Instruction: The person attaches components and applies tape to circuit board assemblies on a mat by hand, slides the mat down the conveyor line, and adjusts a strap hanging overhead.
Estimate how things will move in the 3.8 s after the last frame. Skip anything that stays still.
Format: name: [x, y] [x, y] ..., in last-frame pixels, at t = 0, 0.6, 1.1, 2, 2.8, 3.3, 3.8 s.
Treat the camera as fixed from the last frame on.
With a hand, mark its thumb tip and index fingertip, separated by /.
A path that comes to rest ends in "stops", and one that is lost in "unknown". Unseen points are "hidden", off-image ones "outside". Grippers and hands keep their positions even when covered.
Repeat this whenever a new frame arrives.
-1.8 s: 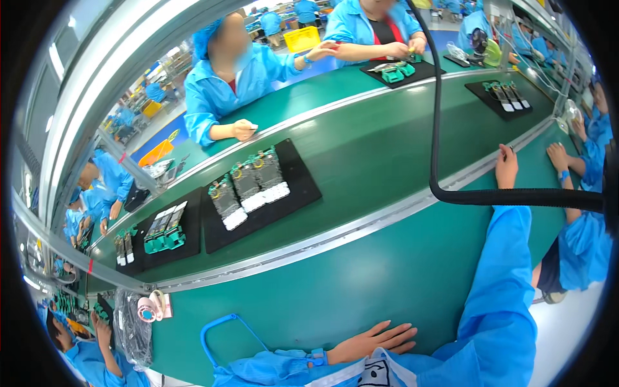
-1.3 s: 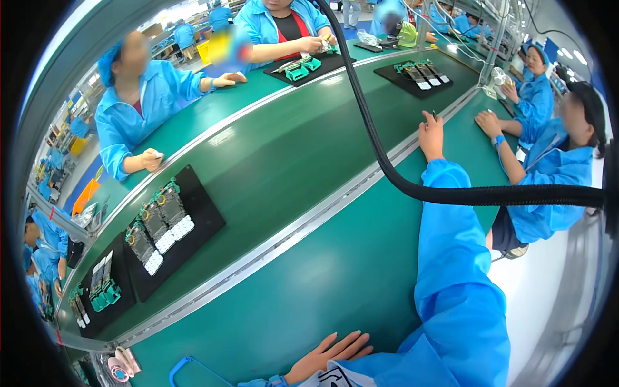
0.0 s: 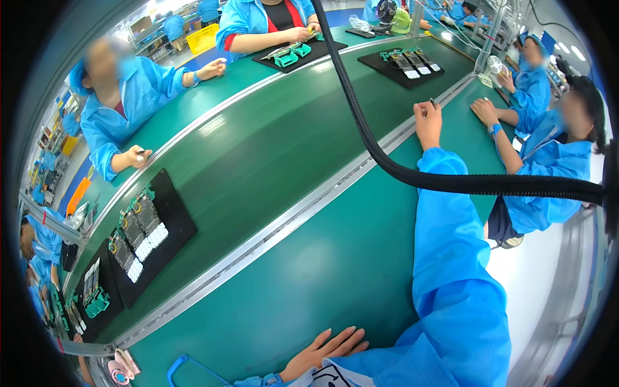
black mat: [400, 68] [400, 68] [395, 68] [400, 67] [378, 100] [278, 344] [249, 364]
circuit board with green bracket: [400, 64] [400, 64] [396, 63] [403, 63] [373, 95] [247, 365] [222, 382]
circuit board with green bracket: [413, 61] [413, 61] [408, 59] [417, 59] [403, 79] [291, 329] [270, 349]
circuit board with green bracket: [425, 59] [425, 59] [419, 57] [429, 56] [431, 65] [339, 319] [312, 318]
black hand tool with white tip: [432, 103] [423, 99] hidden hidden hidden outside [333, 350]
left hand: [347, 364]/[365, 343] [356, 361]/[374, 337] [365, 356]/[381, 329] [368, 341]/[385, 317] [384, 366]/[400, 342] [240, 365]/[218, 334] [228, 386]/[205, 368]
right hand: [415, 106]/[418, 107] [409, 104]/[411, 104] [399, 91]/[404, 83] [398, 84]/[406, 79] [368, 159]/[381, 158] outside [323, 343]/[316, 334]

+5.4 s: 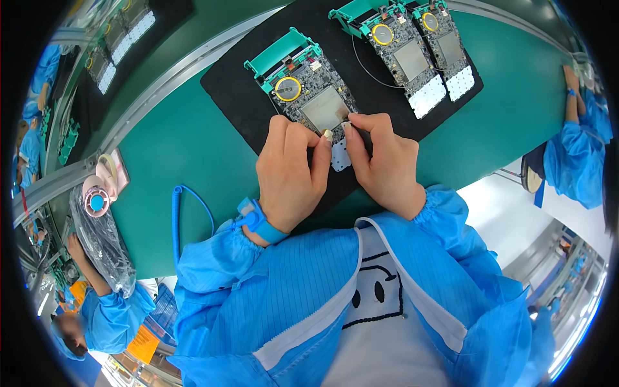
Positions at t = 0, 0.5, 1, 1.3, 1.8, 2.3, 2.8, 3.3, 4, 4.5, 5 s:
circuit board with green bracket: [314, 100] [337, 113] [342, 121] [342, 125] [341, 133] [343, 136] [338, 111] [348, 120] [348, 100] stops
black hand tool with white tip: [360, 135] [395, 133] [350, 67] [355, 102] [364, 96] [357, 121] [377, 122] [377, 104] [368, 116] [366, 114] [370, 126]
left hand: [323, 144]/[312, 144] [290, 154]/[310, 89] [309, 121]/[318, 85] [305, 118]/[311, 91] [291, 123]/[316, 103] [301, 128]/[322, 109] [309, 132]/[328, 87] [305, 121]/[320, 79] [309, 138]/[304, 123] [324, 136]/[330, 145] [325, 135]/[330, 143]
right hand: [346, 133]/[355, 118] [376, 170]/[369, 130] [342, 94]/[342, 77] [347, 109]/[342, 88] [356, 105]/[347, 82] [347, 127]/[349, 110] [362, 143]/[353, 127] [351, 108]/[359, 100] [349, 138]/[355, 127] [346, 134]/[353, 124] [352, 127]/[358, 117]

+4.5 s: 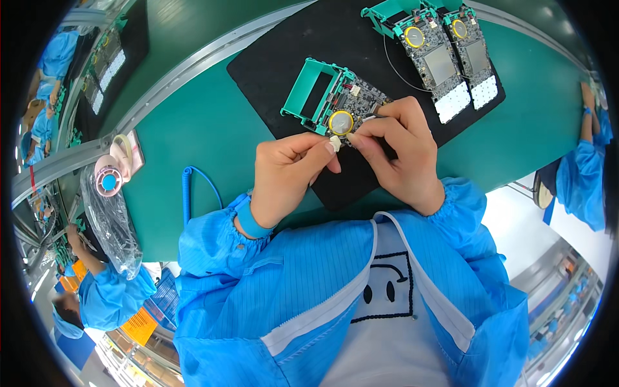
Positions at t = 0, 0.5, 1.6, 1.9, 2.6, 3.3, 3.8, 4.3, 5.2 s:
black mat: [369, 75] [369, 75] [369, 75] [369, 75] [369, 75] [369, 75] [369, 75] [369, 75] [371, 99]
circuit board with green bracket: [354, 106] [353, 105] [354, 104] [355, 105] [360, 113] [358, 115] [336, 105] [331, 100] [321, 105]
circuit board with green bracket: [431, 58] [431, 58] [431, 58] [431, 58] [431, 58] [431, 58] [431, 58] [431, 58] [421, 68]
circuit board with green bracket: [471, 51] [471, 51] [471, 51] [471, 51] [471, 51] [471, 51] [471, 51] [471, 51] [458, 60]
black hand tool with white tip: [379, 123] [383, 136] [368, 149] [373, 148] [395, 129] [374, 153] [388, 121] [359, 137] [499, 80]
left hand: [330, 144]/[338, 154] [332, 143]/[338, 152] [333, 142]/[339, 148] [335, 141]/[341, 147] [341, 138]/[341, 157] [342, 139]/[342, 156] [320, 115]/[315, 126] [330, 117]/[316, 125] [294, 119]/[289, 103]
right hand: [356, 144]/[364, 134] [364, 136]/[370, 126] [349, 140]/[355, 131] [354, 138]/[359, 128] [368, 145]/[379, 147] [362, 148]/[365, 138] [398, 126]/[391, 112] [367, 164]/[350, 155] [494, 70]/[490, 59]

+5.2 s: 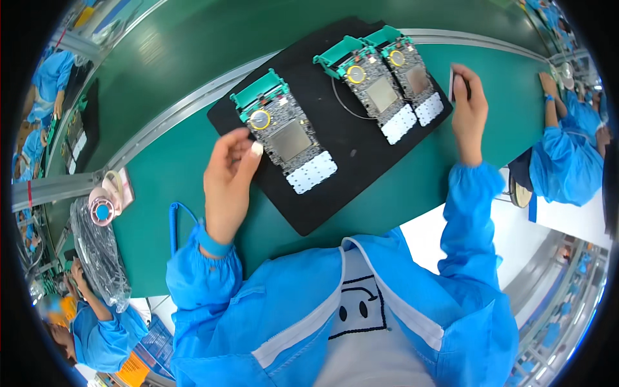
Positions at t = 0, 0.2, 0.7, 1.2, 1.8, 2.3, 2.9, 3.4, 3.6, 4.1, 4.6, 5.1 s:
black mat: [332, 126] [322, 125] [266, 106] stops
circuit board with green bracket: [283, 134] [272, 136] [192, 153] stops
circuit board with green bracket: [374, 89] [364, 93] [316, 122] [309, 132] [305, 135] [312, 139] [290, 136] [304, 152] [304, 154] [306, 164] [300, 166] [274, 150]
circuit board with green bracket: [411, 75] [404, 79] [374, 106] [364, 95] stops
black hand tool with white tip: [458, 87] [442, 87] [385, 136] [354, 160] [349, 161] [354, 145] [304, 100] [314, 131] [307, 128] [319, 137] [318, 154] [294, 167]
left hand: [264, 152]/[259, 138] [249, 159]/[237, 140] [314, 165]/[307, 148] [313, 167]/[302, 164] [310, 166]/[297, 170] [302, 208]/[309, 178] [282, 157]/[279, 113] [278, 155]/[276, 123] [277, 155]/[276, 126] [269, 170]/[281, 145] [267, 170]/[280, 148] [256, 172]/[261, 115]
right hand: [451, 79]/[446, 69] [444, 83]/[438, 71] [396, 146]/[367, 138] [342, 155]/[344, 140] [336, 159]/[336, 147] [334, 188]/[327, 152] [295, 136]/[299, 123] [311, 145]/[299, 123] [302, 142]/[290, 122] [312, 146]/[304, 124] [326, 156]/[312, 143] [303, 189]/[287, 178]

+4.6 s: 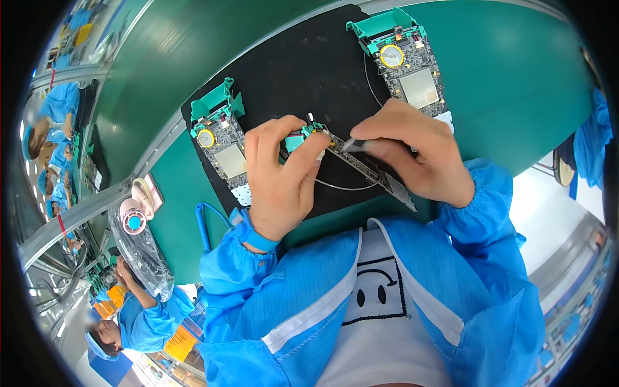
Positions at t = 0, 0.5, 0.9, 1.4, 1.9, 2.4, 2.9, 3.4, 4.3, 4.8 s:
circuit board with green bracket: [350, 160] [329, 140] [340, 155] [322, 134] [323, 136] [326, 135] [319, 143] [319, 147] [326, 150] [326, 148]
black hand tool with white tip: [369, 146] [343, 162] [348, 126] [344, 146] [345, 149] [347, 155] [334, 185] [330, 188] [360, 171] [344, 190]
left hand: [311, 161]/[325, 140] [300, 167]/[301, 106] [297, 161]/[297, 128] [293, 178]/[288, 170] [302, 173]/[313, 183] [304, 173]/[315, 178] [302, 174]/[315, 181] [301, 176]/[314, 181] [310, 176]/[315, 189] [314, 177]/[316, 184]
right hand: [377, 147]/[362, 136] [354, 184]/[337, 176] [323, 138]/[330, 130] [330, 172]/[331, 164] [329, 170]/[331, 164] [332, 172]/[331, 170] [321, 176]/[315, 170] [319, 177]/[314, 170] [344, 186]/[351, 189] [333, 185]/[328, 175]

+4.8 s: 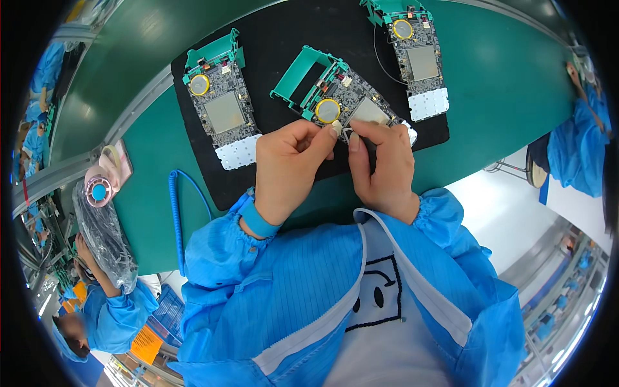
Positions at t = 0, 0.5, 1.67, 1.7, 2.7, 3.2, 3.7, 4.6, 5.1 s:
black mat: [271, 97] [271, 97] [271, 97] [271, 97] [311, 78] [315, 71] stops
circuit board with green bracket: [350, 101] [343, 92] [321, 95] [317, 94] [266, 76] stops
circuit board with green bracket: [419, 56] [419, 56] [419, 56] [419, 56] [368, 72] [368, 73] [380, 74] [370, 90] [389, 116]
black hand tool with white tip: [367, 144] [374, 141] [408, 114] [421, 105] [425, 111] [410, 109] [429, 100] [393, 45] [397, 83]
left hand: [332, 131]/[331, 142] [329, 123]/[326, 137] [311, 114]/[299, 118] [298, 110]/[287, 107] [370, 118]/[362, 101] [370, 106]/[358, 109] [373, 129]/[374, 111] [351, 108]/[367, 59] [353, 99]/[366, 65]
right hand: [352, 141]/[353, 125] [366, 139]/[366, 121] [407, 119]/[405, 102] [419, 110]/[419, 93] [431, 96]/[427, 84] [401, 104]/[403, 93] [405, 124]/[409, 95] [378, 87]/[380, 69] [397, 89]/[387, 66]

